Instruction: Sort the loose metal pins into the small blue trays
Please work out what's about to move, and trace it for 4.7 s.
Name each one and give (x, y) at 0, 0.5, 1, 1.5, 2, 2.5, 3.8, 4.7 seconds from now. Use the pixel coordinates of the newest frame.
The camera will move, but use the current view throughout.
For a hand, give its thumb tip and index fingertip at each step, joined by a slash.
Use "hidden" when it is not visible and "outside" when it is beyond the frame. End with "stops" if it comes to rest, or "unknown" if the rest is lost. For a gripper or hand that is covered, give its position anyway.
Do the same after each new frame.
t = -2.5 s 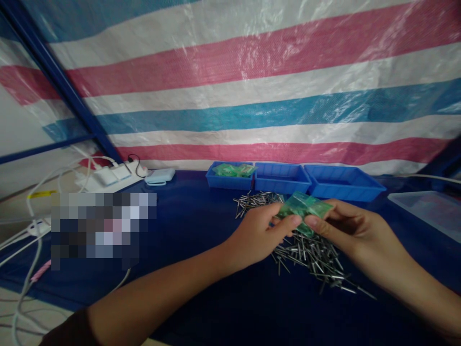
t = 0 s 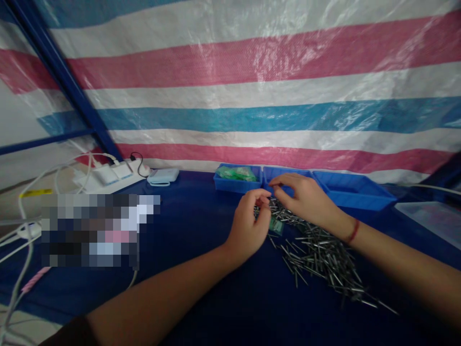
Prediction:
small pale green packet: (276, 226) (272, 221) (286, 212) (296, 213) (290, 214) (298, 211) (250, 172) (253, 172)
small pale green packet: hidden hidden hidden hidden hidden hidden (307, 207) (292, 205)
left hand: (265, 205)/(271, 199) (262, 204)/(270, 202) (289, 219)/(287, 216) (270, 195)/(285, 210) (286, 218)/(291, 213) (291, 217)/(292, 214) (252, 169)/(239, 169) (301, 236)/(296, 218)
right hand: (276, 188)/(269, 190) (280, 229)/(282, 233) (300, 216)/(297, 213) (315, 225)/(306, 220) (316, 213)/(302, 207) (304, 217)/(306, 206) (320, 216)/(312, 218) (307, 209)/(291, 207)

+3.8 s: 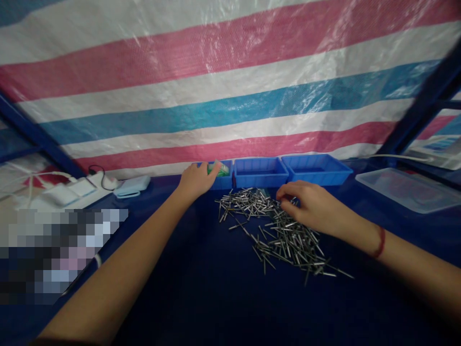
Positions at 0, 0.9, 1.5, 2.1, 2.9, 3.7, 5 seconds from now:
small pale green packet: (272, 194) (261, 195) (264, 190) (264, 190) (266, 201) (262, 199) (207, 169)
left hand: (219, 165)/(210, 168) (266, 224)/(263, 207) (265, 223)/(264, 208) (258, 206)/(254, 181) (253, 193)/(262, 212) (268, 223)/(270, 189) (208, 172)/(204, 159)
right hand: (284, 201)/(277, 205) (274, 197)/(261, 197) (269, 192)/(268, 187) (276, 190)/(276, 185) (282, 205)/(270, 202) (269, 196)/(268, 191) (290, 194)/(282, 199)

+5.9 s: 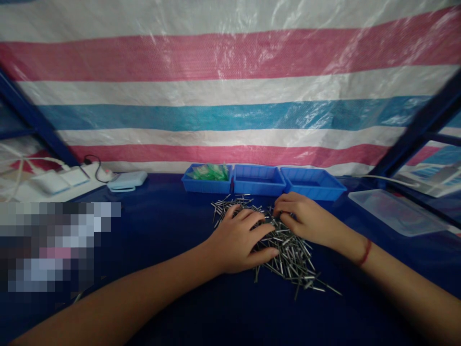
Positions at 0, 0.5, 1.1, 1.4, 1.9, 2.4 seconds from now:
small pale green packet: hidden (272, 222) (268, 225) (267, 221) (262, 213) (264, 211)
left hand: (278, 253)/(275, 231) (277, 250)/(266, 227) (275, 248)/(265, 225) (275, 245)/(267, 221) (266, 219)/(266, 218) (245, 188)/(262, 200)
right hand: (283, 213)/(276, 222) (281, 216)/(270, 221) (273, 222)/(267, 223) (272, 213)/(269, 217) (273, 206)/(271, 204) (284, 217)/(271, 215)

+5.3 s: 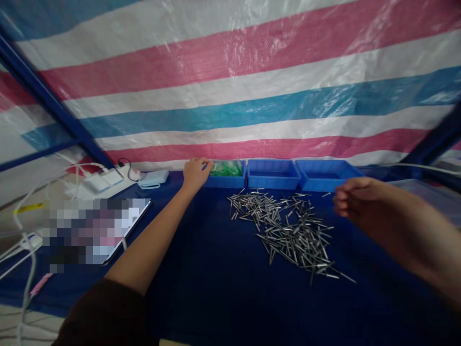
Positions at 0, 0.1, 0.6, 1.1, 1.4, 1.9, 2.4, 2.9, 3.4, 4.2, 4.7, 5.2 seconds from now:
pile of metal pins: (285, 231) (285, 231) (285, 231) (285, 232) (285, 232) (267, 223) stops
metal pin: hidden hidden hidden hidden hidden hidden hidden hidden (273, 208) (276, 213) (277, 212) (278, 216)
left hand: (211, 164)/(210, 165) (213, 164)/(213, 166) (259, 203)/(258, 195) (265, 220)/(258, 197) (272, 237)/(266, 202) (275, 244)/(271, 202) (257, 213)/(260, 188) (249, 203)/(257, 189) (252, 210)/(261, 190) (272, 215)/(273, 214) (271, 214)/(275, 211) (271, 215)/(278, 218)
right hand: (347, 194)/(338, 198) (333, 194)/(325, 196) (310, 204)/(305, 202) (298, 213)/(293, 201) (316, 280)/(297, 219) (274, 236)/(262, 219) (275, 199)/(269, 197) (274, 212)/(269, 206) (276, 210)/(272, 210) (279, 215)/(276, 222) (280, 216)/(282, 214) (282, 223)/(278, 217)

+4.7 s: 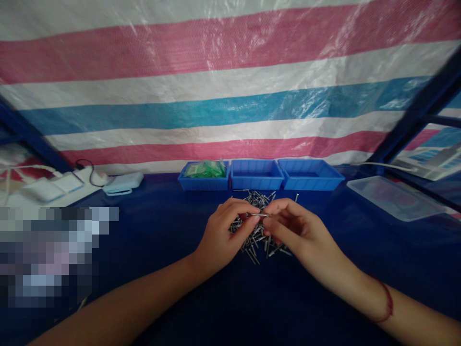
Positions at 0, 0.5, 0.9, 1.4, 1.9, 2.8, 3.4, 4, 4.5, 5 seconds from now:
metal pin: (261, 215) (262, 219) (278, 180) hidden hidden hidden hidden hidden hidden hidden
left hand: (255, 218)/(258, 214) (254, 219)/(262, 221) (252, 218)/(263, 204) (258, 224)/(269, 217) (261, 228)/(271, 223) (212, 183)/(214, 179) (217, 186)/(221, 179) (243, 217)/(242, 216) (247, 214)/(249, 213) (253, 217)/(254, 215)
right hand: (263, 220)/(266, 217) (266, 228)/(261, 221) (282, 187)/(277, 184) (287, 182)/(287, 166) (280, 184)/(276, 178) (280, 184)/(277, 178) (289, 186)/(285, 168) (265, 217)/(255, 211) (262, 220)/(252, 218) (260, 218)/(259, 223)

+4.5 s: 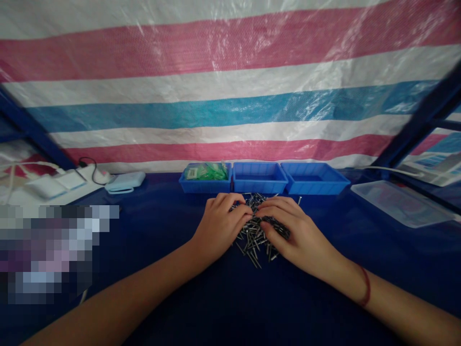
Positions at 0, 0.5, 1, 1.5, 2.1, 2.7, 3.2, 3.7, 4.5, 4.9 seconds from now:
metal pin: (300, 200) (300, 200) (300, 200) (300, 200) (300, 200) (300, 200) (300, 200) (288, 205) (263, 217) (263, 217)
left hand: (249, 217)/(251, 215) (256, 220)/(257, 217) (260, 217)/(257, 215) (260, 220)/(259, 217) (258, 219)/(259, 215) (257, 217)/(262, 212) (257, 220)/(266, 213) (257, 221)/(266, 216) (261, 220)/(260, 222) (256, 218)/(259, 216)
right hand: (265, 223)/(255, 220) (263, 221)/(262, 226) (268, 216)/(265, 221) (264, 222)/(259, 222) (268, 221)/(268, 217) (273, 223)/(269, 220) (292, 181)/(285, 174) unknown

